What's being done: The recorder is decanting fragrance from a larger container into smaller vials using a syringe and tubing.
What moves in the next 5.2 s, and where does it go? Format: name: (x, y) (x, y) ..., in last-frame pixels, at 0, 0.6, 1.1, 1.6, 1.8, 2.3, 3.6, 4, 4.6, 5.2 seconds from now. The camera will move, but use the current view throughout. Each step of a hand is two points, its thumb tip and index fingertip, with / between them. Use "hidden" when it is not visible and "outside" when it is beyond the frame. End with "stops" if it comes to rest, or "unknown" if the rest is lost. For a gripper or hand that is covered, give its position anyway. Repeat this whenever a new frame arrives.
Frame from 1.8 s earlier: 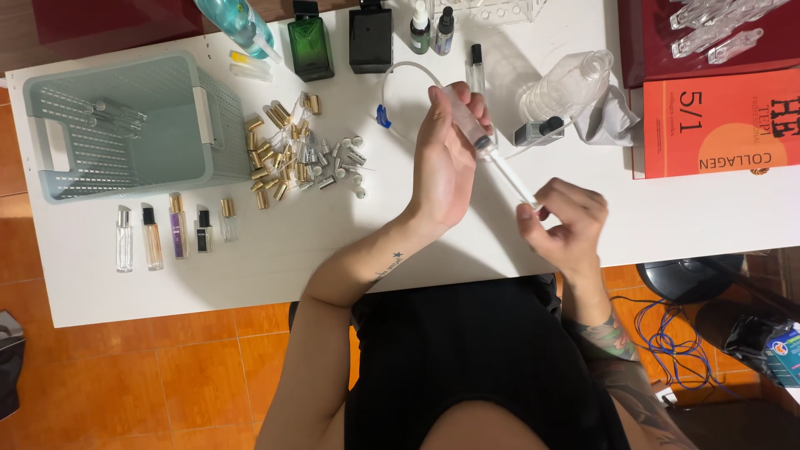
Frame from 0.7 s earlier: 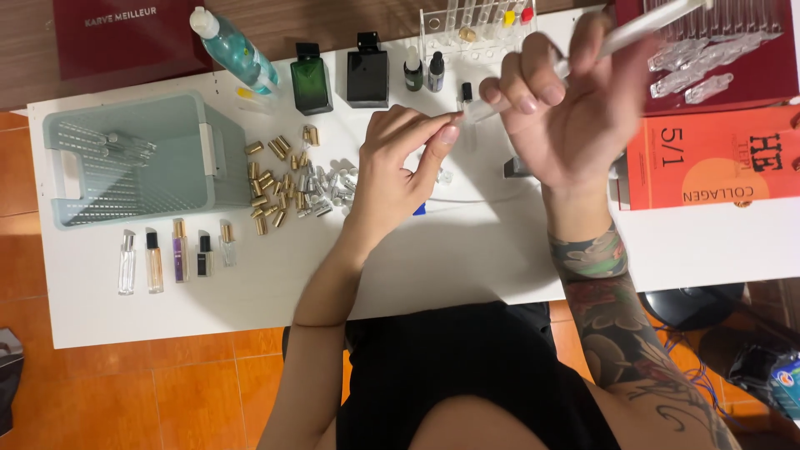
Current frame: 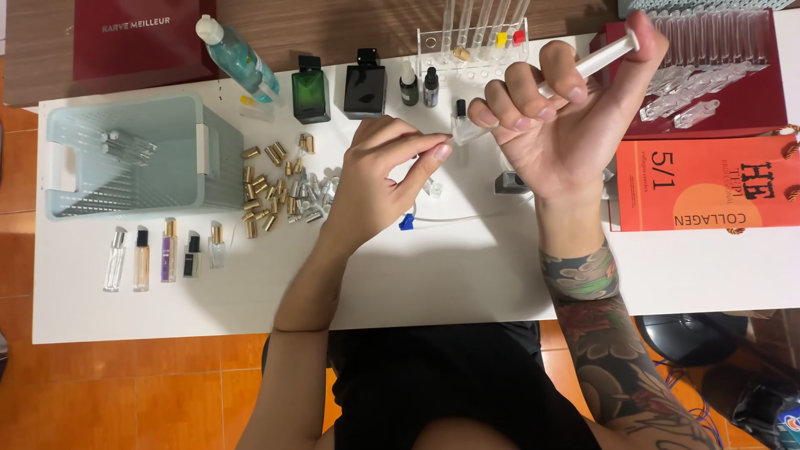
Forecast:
clear plastic syringe: (552, 86) (557, 98) (512, 116) (415, 182) (430, 169) (425, 168) (630, 89) (615, 84) (599, 78) (583, 67)
clear tubing with blue clamp: (408, 222) (413, 237) (383, 210) (369, 168) (377, 153) (377, 150) (373, 160) (378, 186) (378, 172) (379, 210)
small clear glass vial: (431, 188) (431, 188) (431, 188) (431, 188) (431, 188) (431, 188) (431, 188) (431, 188) (431, 188) (413, 178)
left hand: (447, 154)/(446, 143) (449, 161)/(456, 161) (343, 88)/(366, 89) (239, 59)/(259, 73) (365, 140)/(371, 98) (369, 129)/(372, 116) (364, 147)/(378, 125) (377, 169)/(390, 151) (393, 174)/(387, 155) (424, 196)/(415, 167)
right hand: (654, 31)/(578, 106) (639, 44)/(577, 117) (530, 120)/(508, 104) (400, 198)/(393, 178) (406, 189)/(396, 174) (396, 194)/(395, 170) (667, 64)/(625, 68) unknown

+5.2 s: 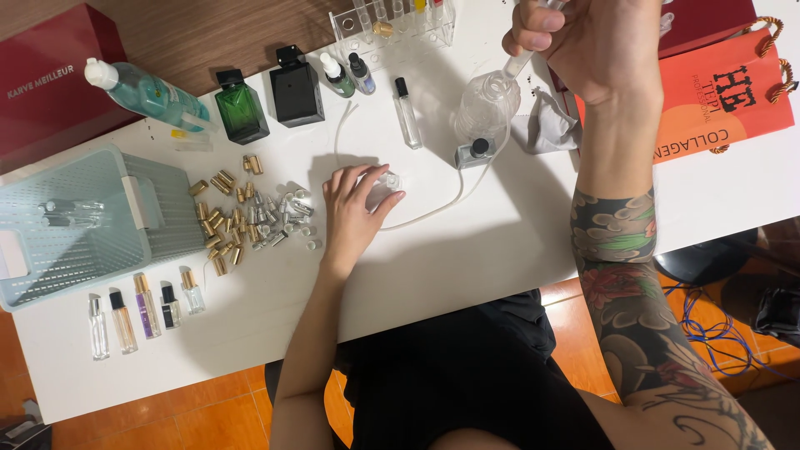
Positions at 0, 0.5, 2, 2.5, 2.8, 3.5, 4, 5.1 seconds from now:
clear plastic syringe: (535, 27) (533, 21) outside (552, 17) (502, 71) (451, 67) (521, 18) (563, 8)
small clear glass vial: (381, 190) (381, 191) (373, 143) (360, 165) (366, 172) (373, 168) (374, 168) (381, 167)
left hand: (403, 197)/(386, 169) (403, 195)/(386, 169) (393, 163)/(358, 141) (387, 185)/(351, 164) (392, 191)/(357, 168) (396, 191)/(362, 166) (397, 188)/(365, 166) (398, 182)/(369, 158)
right hand: outside/(574, 27) outside/(583, 12) outside (564, 37)/outside (510, 88)/outside (440, 73)/outside (519, 17)/outside outside

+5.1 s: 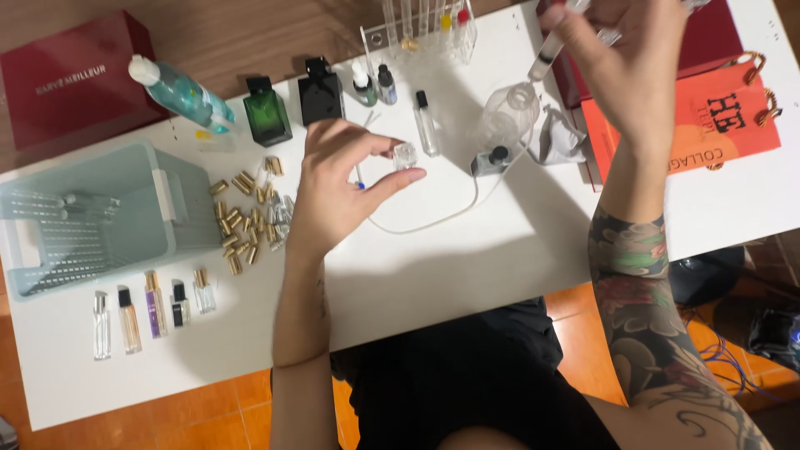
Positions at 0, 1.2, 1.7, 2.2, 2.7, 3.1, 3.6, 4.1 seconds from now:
clear plastic syringe: (565, 27) (559, 5) (568, 19) (455, 92) (448, 100) (432, 110) (432, 114) (418, 124)
small clear glass vial: (404, 156) (401, 158) (404, 156) (410, 165) (413, 161) (410, 160) (409, 156) (360, 144)
left hand: (418, 174)/(392, 150) (417, 178)/(390, 155) (418, 179)/(391, 155) (425, 185)/(397, 160) (428, 182)/(399, 159) (427, 180)/(396, 158) (424, 178)/(396, 154) (378, 167)/(351, 148)
right hand: (566, 15)/outside (538, 21)/outside (576, 4)/outside (472, 73)/(526, 18) (463, 82)/(512, 37) (459, 80)/(494, 50) (461, 85)/(490, 73) (443, 83)/(470, 49)

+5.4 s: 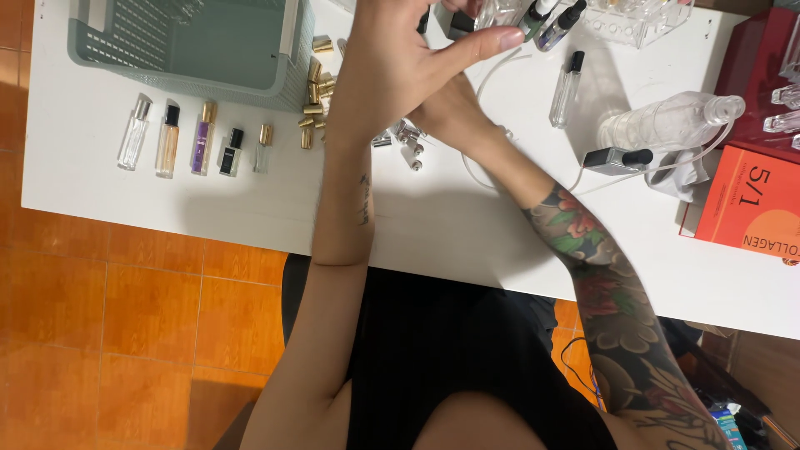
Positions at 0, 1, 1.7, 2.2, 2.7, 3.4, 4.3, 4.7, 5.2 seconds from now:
small clear glass vial: hidden (549, 40) (596, 94) (589, 95) stops
silver spray cap: hidden (567, 45) (696, 29) (626, 71) (623, 75) stops
right hand: (403, 97)/(402, 75) (562, 74)/(573, 31) (675, 62)/(730, 12) (617, 95)/(643, 53) (610, 96)/(635, 58) (614, 107)/(694, 13) (620, 98)/(678, 40) (618, 102)/(660, 46) (619, 100)/(655, 41)

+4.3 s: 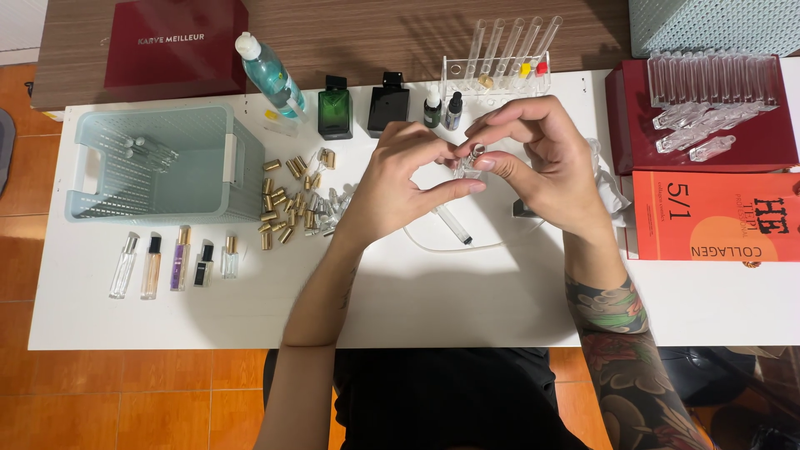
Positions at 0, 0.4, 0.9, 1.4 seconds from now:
left hand: (477, 191)/(464, 158) (476, 191)/(453, 165) stops

